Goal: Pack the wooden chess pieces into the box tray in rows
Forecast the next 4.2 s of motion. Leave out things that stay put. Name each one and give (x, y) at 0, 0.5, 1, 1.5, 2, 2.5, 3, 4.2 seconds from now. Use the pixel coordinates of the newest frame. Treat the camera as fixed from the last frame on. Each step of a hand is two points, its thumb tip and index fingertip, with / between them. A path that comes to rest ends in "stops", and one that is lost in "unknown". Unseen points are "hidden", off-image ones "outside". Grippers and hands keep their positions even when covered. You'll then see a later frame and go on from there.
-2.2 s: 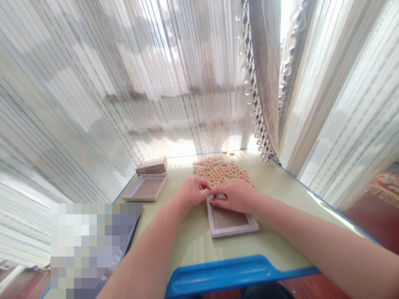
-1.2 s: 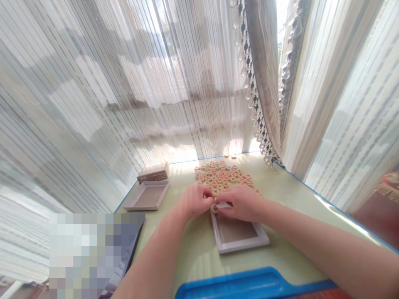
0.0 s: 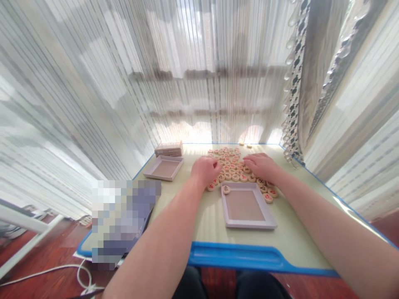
left hand: (216, 165)/(214, 172) (219, 167)/(217, 172) (220, 168)/(218, 174) (222, 170)/(219, 177) (222, 170)/(218, 177) (221, 169)/(218, 176) (215, 164)/(215, 165) (208, 162)/(212, 166)
right hand: (245, 162)/(243, 163) (249, 165)/(247, 162) (248, 167)/(246, 164) (236, 194)/(232, 191) (240, 201)/(231, 196) (236, 207)/(233, 203) (247, 166)/(248, 165) (242, 160)/(239, 160)

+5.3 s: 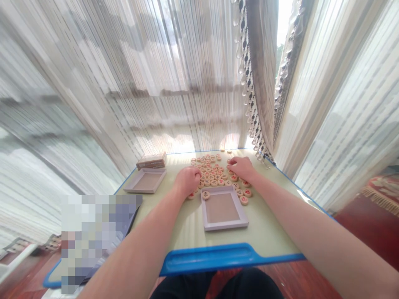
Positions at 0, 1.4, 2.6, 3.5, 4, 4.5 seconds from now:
left hand: (196, 174)/(201, 178) (196, 178)/(200, 181) (197, 177)/(200, 182) (189, 169)/(192, 165) (191, 167)/(195, 166) unknown
right hand: (228, 166)/(229, 164) (219, 205)/(215, 200) (216, 190)/(215, 190) (238, 162)/(237, 165) (233, 168)/(227, 167) (237, 166)/(233, 164)

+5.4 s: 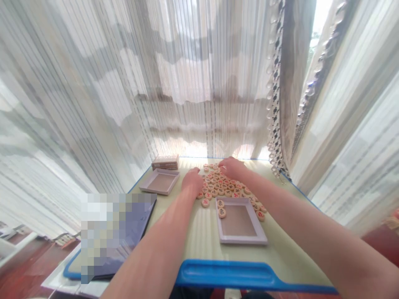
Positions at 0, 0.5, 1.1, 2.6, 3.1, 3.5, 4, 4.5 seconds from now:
round wooden chess piece: hidden hidden (220, 171) (230, 207) (230, 209) (230, 208) (229, 209) (224, 205)
left hand: (197, 177)/(200, 171) (199, 177)/(201, 175) (201, 178)/(203, 178) (214, 186)/(216, 185) (217, 193)/(219, 194) (216, 192)/(218, 193) (220, 195)/(218, 199) (216, 194)/(219, 199)
right hand: (221, 169)/(219, 169) (218, 170)/(217, 169) (218, 171)/(219, 173) (232, 207)/(231, 203) (232, 207)/(232, 206) (232, 207)/(233, 209) (232, 212)/(232, 210) (227, 208)/(222, 203)

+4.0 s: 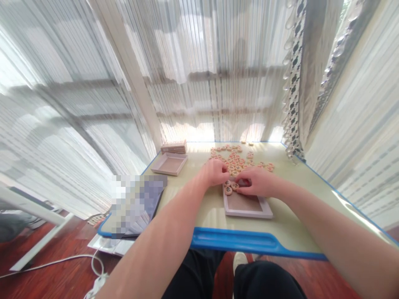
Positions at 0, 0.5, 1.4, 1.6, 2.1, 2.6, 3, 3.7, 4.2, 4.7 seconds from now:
round wooden chess piece: (235, 186) (229, 182) stops
right hand: (238, 189)/(238, 187) (232, 185)/(229, 181) (231, 186)/(225, 178) (230, 196)/(224, 177) (231, 195)/(226, 180) (232, 187)/(227, 180) (231, 183)/(227, 178) (231, 183)/(228, 178) (232, 184)/(228, 179) (234, 183)/(227, 176)

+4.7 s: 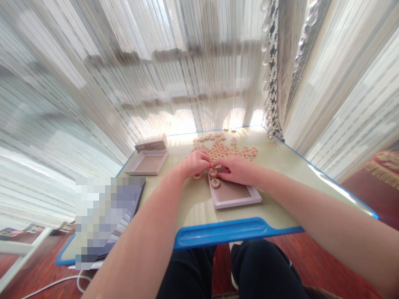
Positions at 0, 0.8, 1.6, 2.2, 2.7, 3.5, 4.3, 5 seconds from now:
left hand: (207, 166)/(211, 170) (208, 166)/(212, 170) (208, 166)/(212, 170) (207, 166)/(211, 170) (205, 166)/(209, 170) (196, 159)/(205, 153) (197, 160)/(204, 159) (202, 157)/(205, 157)
right hand: (220, 174)/(212, 168) (217, 176)/(213, 171) (219, 187)/(219, 174) (216, 186)/(219, 175) (219, 182)/(216, 177) (243, 150)/(242, 149) (224, 159)/(220, 161) (225, 157)/(221, 159)

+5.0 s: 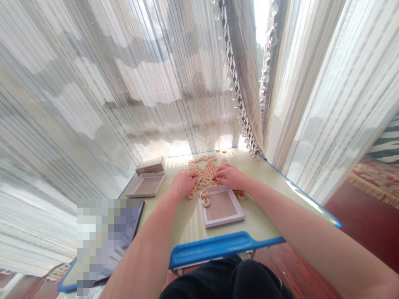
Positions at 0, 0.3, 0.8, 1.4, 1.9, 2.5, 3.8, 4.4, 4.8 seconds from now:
left hand: (196, 178)/(199, 177) (192, 178)/(198, 178) (183, 177)/(191, 168) (183, 179)/(189, 175) (196, 183)/(200, 184) (199, 186)/(201, 184) (197, 180)/(197, 176) (199, 180)/(197, 178) (206, 181)/(201, 180)
right hand: (216, 178)/(213, 179) (216, 175)/(213, 177) (216, 176)/(214, 175) (230, 171)/(228, 169) (230, 171)/(226, 171) (230, 172)/(226, 171) (233, 167)/(231, 167) (230, 168)/(228, 168) (214, 177)/(210, 174)

